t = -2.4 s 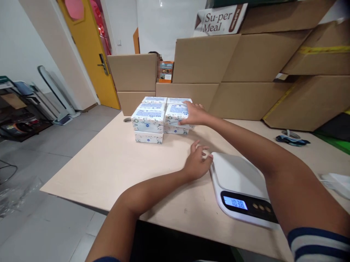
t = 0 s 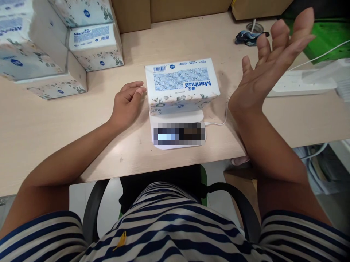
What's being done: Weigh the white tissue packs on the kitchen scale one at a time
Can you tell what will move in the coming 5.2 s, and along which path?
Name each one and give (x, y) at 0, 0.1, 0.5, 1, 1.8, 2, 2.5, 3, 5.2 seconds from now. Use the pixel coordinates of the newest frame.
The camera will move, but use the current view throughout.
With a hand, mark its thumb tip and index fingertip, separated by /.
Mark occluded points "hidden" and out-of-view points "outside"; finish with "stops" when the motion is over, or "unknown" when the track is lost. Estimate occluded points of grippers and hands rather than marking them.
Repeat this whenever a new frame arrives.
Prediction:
white tissue pack: (182, 86) (182, 86) (169, 89) (182, 32) (184, 24) stops
white tissue pack: (96, 47) (96, 47) (96, 47) (96, 47) (96, 59) (98, 59) (151, 50) (175, 92) (179, 90)
left hand: (145, 87)/(148, 95) (145, 87)/(148, 96) (140, 88)/(147, 95) (137, 91)/(146, 96) (143, 97)/(153, 99) (143, 96)/(153, 101) (142, 94)/(151, 101) (136, 90)/(140, 82) unknown
right hand: (314, 43)/(333, 2) (309, 44)/(329, 5) (168, 112)/(146, 62) (168, 39)/(169, 28) (101, 66)/(106, 49) (115, 78)/(113, 56) (167, 75)/(174, 30) (188, 113)/(188, 84) (194, 91)/(225, 25)

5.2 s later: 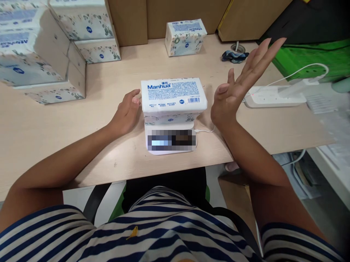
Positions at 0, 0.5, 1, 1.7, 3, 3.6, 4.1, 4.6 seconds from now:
white tissue pack: (172, 100) (172, 100) (167, 100) (182, 15) (176, 35) (188, 23) stops
white tissue pack: (85, 19) (85, 19) (85, 19) (85, 19) (85, 19) (88, 37) (86, 38) (162, 108)
right hand: (185, 103)/(210, 50) (201, 91)/(218, 44) (176, 131)/(162, 69) (182, 38)/(172, 0) (158, 46)/(167, 12) (93, 49)/(92, 22) (101, 59)/(85, 14) (168, 128)/(167, 74)

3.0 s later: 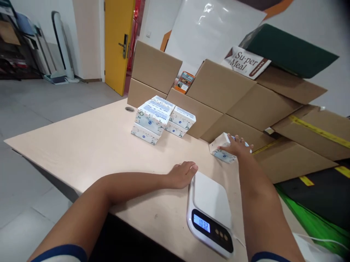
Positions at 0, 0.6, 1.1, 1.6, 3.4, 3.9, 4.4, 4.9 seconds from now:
white tissue pack: (227, 145) (236, 143) stops
white tissue pack: (183, 118) (180, 119) (184, 121) (228, 190) (238, 191) (246, 193) stops
left hand: (196, 164)/(195, 165) (195, 165)/(196, 166) (195, 164)/(194, 162) (201, 161)/(199, 169) (206, 174)/(207, 172) (206, 176)/(204, 170) (199, 177)/(199, 165) (201, 179)/(201, 166)
right hand: (215, 144)/(226, 134) (179, 124)/(185, 115) (184, 132)/(190, 115) (227, 209)/(232, 169) (236, 211)/(237, 173) (241, 212)/(255, 170) (295, 216)/(291, 177) (291, 213)/(297, 182)

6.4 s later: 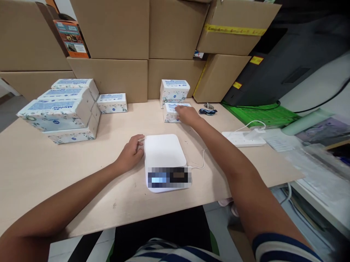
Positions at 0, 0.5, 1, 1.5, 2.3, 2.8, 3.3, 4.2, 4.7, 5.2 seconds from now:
white tissue pack: (177, 112) (173, 108) (171, 108) (171, 107) (175, 107) stops
white tissue pack: (113, 103) (113, 103) (113, 103) (113, 103) (116, 109) (125, 117) (143, 122) (168, 144) stops
left hand: (141, 147)/(143, 137) (142, 148)/(144, 137) (142, 149)/(145, 139) (142, 151)/(146, 140) (145, 152)/(148, 141) (144, 147)/(144, 137) (138, 147)/(136, 134) (143, 147)/(136, 158) (144, 151)/(138, 165) (138, 140)/(138, 158)
right hand: (178, 117)/(176, 110) (170, 115)/(172, 107) (170, 113)/(172, 107) (170, 111)/(173, 105) (119, 111)/(119, 104) (135, 122)/(132, 115) (148, 134)/(144, 109) (189, 147)/(187, 115) (175, 159)/(186, 123) (203, 136)/(214, 115)

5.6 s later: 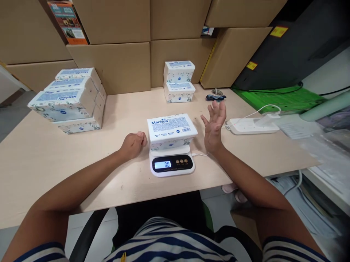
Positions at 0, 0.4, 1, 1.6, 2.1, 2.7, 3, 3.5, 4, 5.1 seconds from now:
white tissue pack: (171, 131) (171, 131) (173, 132) (189, 76) (187, 81) (183, 76) (187, 80) stops
white tissue pack: (61, 105) (61, 105) (61, 105) (61, 105) (61, 105) (61, 105) (61, 105) (66, 108) (106, 91) (175, 118)
left hand: (142, 129)/(142, 147) (145, 132)/(142, 148) (150, 142)/(144, 151) (147, 141)/(154, 128) (149, 140)/(157, 130) (145, 122)/(153, 124) (144, 125)/(155, 131) (149, 127)/(156, 136) (144, 123)/(152, 129) (135, 115)/(144, 129)
right hand: (215, 126)/(226, 98) (208, 123)/(226, 99) (179, 152)/(191, 110) (190, 85)/(217, 57) (188, 89)/(195, 80) (175, 91)/(193, 70) (109, 105)/(110, 86) (82, 120)/(84, 102) (116, 109)/(130, 64) (182, 139)/(188, 107)

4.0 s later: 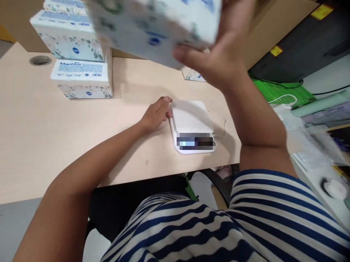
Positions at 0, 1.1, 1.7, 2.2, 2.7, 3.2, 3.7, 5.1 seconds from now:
white tissue pack: (156, 28) (208, 92) (208, 99) (204, 105) (202, 105) (202, 105) (202, 105) (201, 98)
left hand: (170, 94)/(172, 104) (162, 82)/(164, 103) (168, 84)/(165, 104) (169, 84)/(167, 104) (171, 84)/(167, 105) (171, 84)/(167, 104) (170, 85)/(167, 104) (172, 101)/(171, 94)
right hand: (175, 57)/outside (214, 115)/(219, 82) (217, 122)/(225, 92) (213, 124)/(220, 99) (266, 86)/(233, 74) (274, 86)/(247, 78) (278, 86)/(249, 80) (204, 121)/(206, 86)

